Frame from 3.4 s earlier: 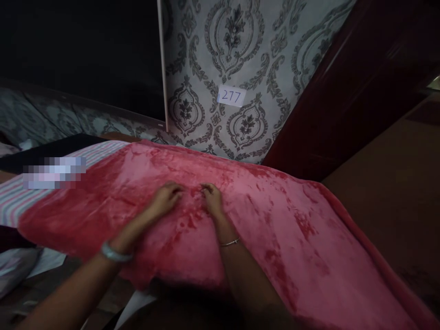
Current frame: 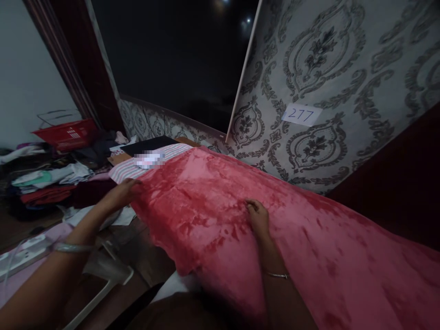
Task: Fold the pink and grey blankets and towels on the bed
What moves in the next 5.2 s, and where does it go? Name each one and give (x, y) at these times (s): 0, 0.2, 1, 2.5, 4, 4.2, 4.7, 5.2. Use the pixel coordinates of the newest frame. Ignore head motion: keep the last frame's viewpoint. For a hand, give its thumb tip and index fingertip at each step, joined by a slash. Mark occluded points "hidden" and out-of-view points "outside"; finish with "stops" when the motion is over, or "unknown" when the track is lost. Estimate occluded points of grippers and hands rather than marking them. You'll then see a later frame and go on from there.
left hand: (139, 191)/(141, 187) (167, 185)/(167, 184) (180, 190)/(177, 190) (144, 234)/(135, 241) (174, 174)/(177, 175) (157, 171)/(156, 173) (150, 167)/(147, 169) (211, 171)/(211, 162)

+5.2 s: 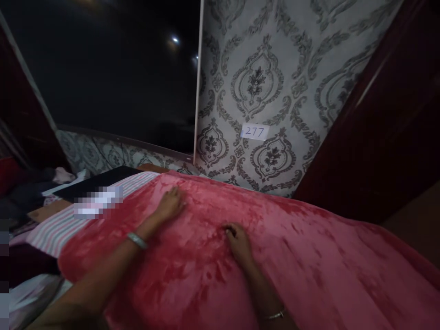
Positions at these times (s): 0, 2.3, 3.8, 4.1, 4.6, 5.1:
right hand: (228, 232)/(222, 228) (370, 241)/(371, 236) (379, 322)/(377, 298) (287, 268)/(290, 245) (259, 283)/(256, 255) (256, 308)/(246, 275)

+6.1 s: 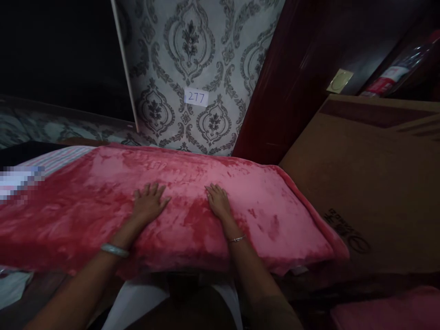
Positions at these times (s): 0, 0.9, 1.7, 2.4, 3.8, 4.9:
left hand: (168, 198)/(163, 187) (155, 194)/(149, 186) (204, 207)/(200, 192) (154, 204)/(149, 191) (83, 197)/(80, 188) (105, 175)/(107, 174)
right hand: (209, 194)/(206, 187) (239, 200)/(243, 192) (244, 202)/(250, 195) (220, 201)/(226, 189) (206, 199)/(205, 191) (205, 188)/(202, 184)

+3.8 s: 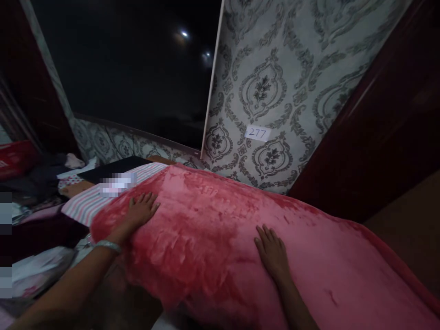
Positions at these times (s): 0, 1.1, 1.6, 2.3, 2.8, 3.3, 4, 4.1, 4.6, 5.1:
pink plush blanket: (244, 252) (244, 252) (245, 236) (245, 222) (245, 226) (249, 247) (247, 260) (245, 255) (246, 254) (247, 252)
left hand: (157, 204)/(156, 195) (174, 189)/(175, 188) (202, 200)/(199, 202) (200, 193)/(198, 198) (204, 200)/(198, 200) (198, 204)/(198, 206) (194, 205)/(196, 207) (193, 204)/(196, 206) (198, 207)/(200, 206) (195, 202)/(194, 205)
right hand: (258, 240)/(257, 229) (258, 225)/(255, 219) (256, 221)/(253, 224) (256, 219)/(253, 220) (247, 222)/(245, 227) (248, 223)/(246, 228) (241, 227)/(237, 223) (235, 229)/(233, 225) (238, 223)/(234, 225) (233, 226)/(234, 217)

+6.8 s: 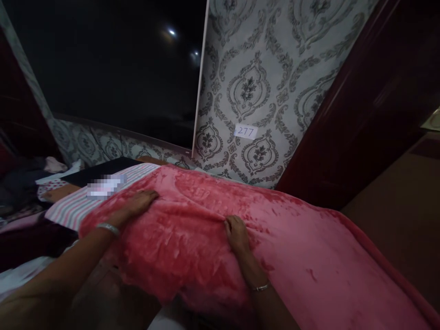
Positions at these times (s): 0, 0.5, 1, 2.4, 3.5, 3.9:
pink plush blanket: (234, 243) (232, 242) (231, 241) (259, 190) (263, 244) (261, 239)
left hand: (152, 196)/(159, 196) (147, 190)/(150, 190) (144, 189)/(146, 190) unknown
right hand: (227, 221)/(223, 222) (227, 221)/(223, 222) (229, 224)/(226, 223) outside (264, 221)/(260, 216) (234, 202)/(229, 198)

